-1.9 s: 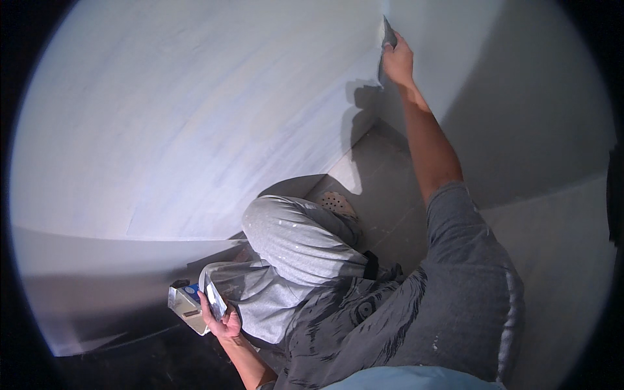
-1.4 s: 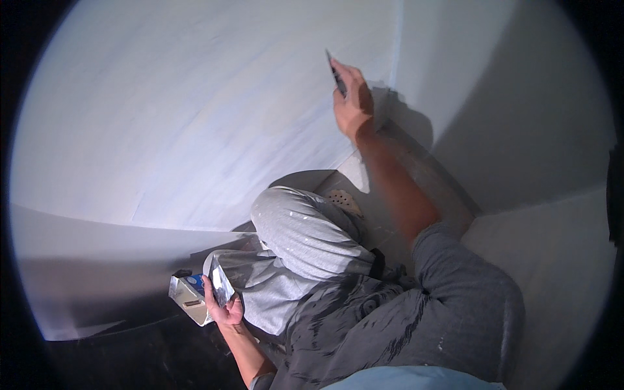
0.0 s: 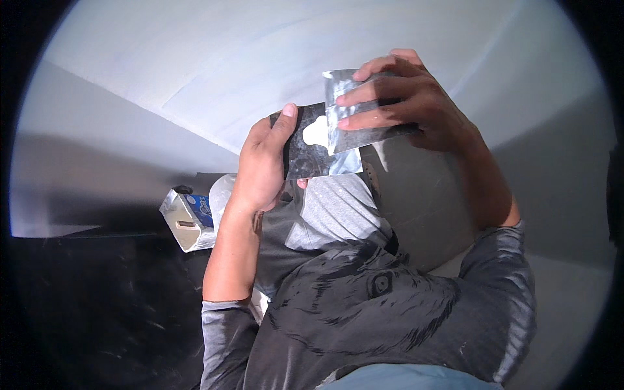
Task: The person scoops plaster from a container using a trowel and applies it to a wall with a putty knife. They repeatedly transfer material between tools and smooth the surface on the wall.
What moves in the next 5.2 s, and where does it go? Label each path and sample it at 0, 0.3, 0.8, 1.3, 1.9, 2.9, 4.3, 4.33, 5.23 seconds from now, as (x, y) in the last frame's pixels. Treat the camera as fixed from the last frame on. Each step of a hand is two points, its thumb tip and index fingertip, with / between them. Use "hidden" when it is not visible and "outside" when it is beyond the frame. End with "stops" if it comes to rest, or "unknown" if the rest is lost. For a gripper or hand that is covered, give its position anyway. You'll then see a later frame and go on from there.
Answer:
metal putty scraper with black grip: (363, 109) (392, 110) (475, 70) (482, 58) (462, 59) (391, 116) (468, 82) (472, 81) (475, 63)
square steel scraper blade: (312, 143) (300, 115) (216, 202) (209, 205) (204, 208) (314, 129) (206, 201) (205, 201) (203, 206)
left hand: (289, 100)/(316, 125) (260, 84)/(286, 107) (197, 188)/(213, 190) (192, 199)/(207, 200) (190, 202)/(204, 201) (265, 122)/(294, 128) (188, 193)/(201, 195) (188, 198)/(199, 198) (188, 202)/(200, 198)
right hand: (376, 125)/(350, 124) (400, 117)/(385, 108) (474, 77)/(476, 67) (481, 67)/(485, 55) (452, 70)/(469, 52) (388, 132)/(387, 105) (467, 91)/(466, 83) (471, 90)/(470, 83) (470, 73)/(479, 58)

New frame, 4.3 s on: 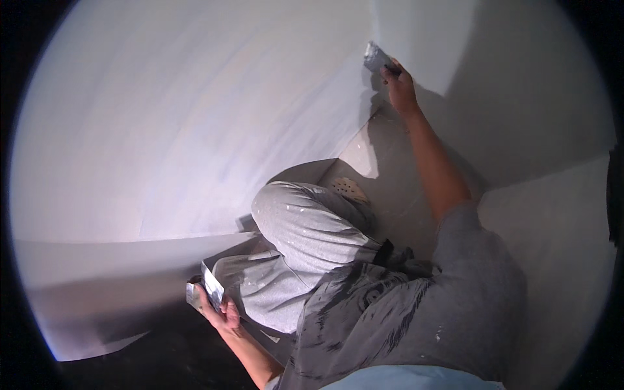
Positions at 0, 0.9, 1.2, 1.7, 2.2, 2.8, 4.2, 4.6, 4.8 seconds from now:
metal putty scraper with black grip: (378, 58) (376, 37) (366, 49) (286, 132) (377, 84) (378, 52) (293, 188) (279, 203) (270, 227)
square steel scraper blade: (212, 286) (213, 290) (210, 292) (211, 289) (212, 291) (214, 291) (237, 211) (215, 202) (244, 203)
left hand: (197, 289)/(206, 285) (201, 291)/(208, 284) (199, 294)/(207, 284) (198, 291)/(208, 283) (199, 293)/(210, 286) (201, 294)/(212, 286) (203, 228)/(225, 208) (234, 225)/(224, 211) (249, 234)/(226, 206)
right hand: (381, 68)/(379, 61) (377, 50)/(377, 30) (364, 67)/(367, 41) (291, 156)/(293, 117) (372, 89)/(375, 81) (373, 62)/(376, 43) (289, 190)/(290, 174) (294, 199)/(286, 196) (282, 214)/(272, 218)

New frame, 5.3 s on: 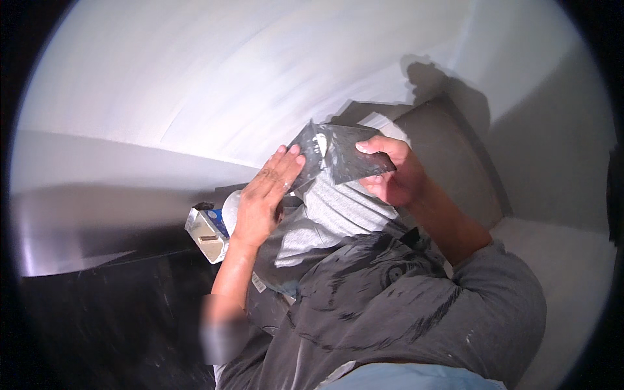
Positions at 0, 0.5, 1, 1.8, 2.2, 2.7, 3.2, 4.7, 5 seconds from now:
metal putty scraper with black grip: (355, 153) (448, 68) (476, 47) (429, 54) (350, 93) (445, 85) (407, 86) (321, 157) (320, 161)
square steel scraper blade: (305, 154) (218, 195) (216, 196) (218, 199) (217, 197) (219, 196) (218, 198) (275, 150) (280, 151)
left hand: (277, 194)/(307, 160) (217, 213)/(219, 204) (212, 215)/(214, 201) (214, 219)/(218, 204) (213, 215)/(217, 204) (214, 215)/(218, 207) (215, 215)/(218, 208) (281, 169)/(280, 161) (283, 171)/(284, 167)
right hand: (371, 156)/(359, 143) (448, 77)/(450, 74) (477, 54)/(479, 44) (421, 67)/(434, 43) (342, 116)/(359, 79) (442, 95)/(444, 88) (410, 102)/(408, 85) (331, 155)/(334, 152) (330, 161)/(331, 155)

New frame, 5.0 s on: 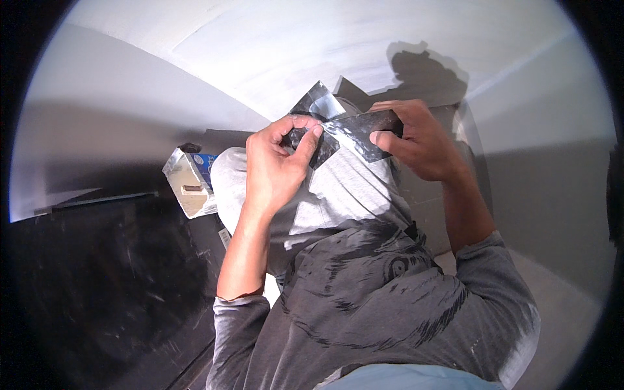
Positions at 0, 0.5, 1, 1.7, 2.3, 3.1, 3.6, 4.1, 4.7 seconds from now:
metal putty scraper with black grip: (364, 133) (473, 95) (505, 78) (476, 64) (378, 89) (372, 126) (488, 84) (452, 68) (386, 92)
square steel scraper blade: (315, 110) (256, 163) (172, 231) (166, 242) (149, 220) (325, 130) (276, 148) (279, 169) (325, 135)
left hand: (314, 133)/(314, 128) (218, 162)/(228, 164) (156, 234)/(162, 241) (142, 241)/(154, 250) (149, 232)/(126, 215) (301, 128)/(318, 123) (276, 164)/(273, 146) (278, 183)/(275, 167) (309, 135)/(317, 129)
right hand: (378, 136)/(375, 131) (475, 98)/(471, 99) (503, 83)/(507, 78) (466, 74)/(481, 61) (373, 103)/(386, 78) (367, 131)/(357, 104) (482, 89)/(491, 83) (440, 75)/(462, 63) (387, 103)/(378, 102)

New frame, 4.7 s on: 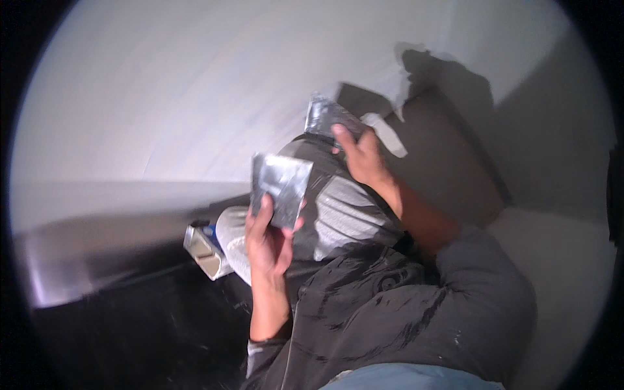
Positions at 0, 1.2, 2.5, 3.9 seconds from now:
metal putty scraper with black grip: (331, 120) (315, 146) (220, 253) (261, 193)
square steel scraper blade: (280, 189) (270, 196) (231, 305) (225, 220)
left hand: (262, 197)/(274, 185) (251, 212)/(253, 185) (228, 309)/(225, 300) (214, 234)/(220, 222)
right hand: (335, 131)/(331, 132) (326, 161)/(311, 127) (217, 251)/(224, 249) (239, 170)/(245, 194)

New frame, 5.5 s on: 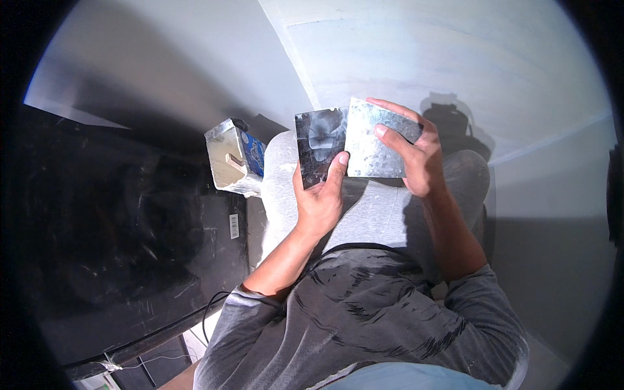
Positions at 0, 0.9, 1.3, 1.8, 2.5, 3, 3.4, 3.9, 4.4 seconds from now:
metal putty scraper with black grip: (380, 139) (372, 155) (366, 165) (378, 144) (373, 143) (391, 119) (372, 144) (393, 126) (392, 180)
square steel scraper blade: (321, 144) (317, 150) (336, 134) (333, 157) (330, 177) (327, 163) (328, 158) (322, 157) (347, 150)
left hand: (344, 156)/(340, 146) (334, 161)/(332, 152) (354, 173)/(350, 163) (351, 175)/(340, 143) (350, 182)/(343, 149) (314, 160)/(323, 141) (321, 151)/(326, 130) (304, 143)/(320, 135) (326, 138)/(348, 144)
right hand: (381, 130)/(373, 105) (376, 144)/(371, 123) (368, 156)/(354, 135) (384, 135)/(376, 113) (374, 132)/(365, 109) (400, 118)/(408, 88) (370, 147)/(362, 124) (413, 111)/(400, 113) (391, 155)/(371, 153)

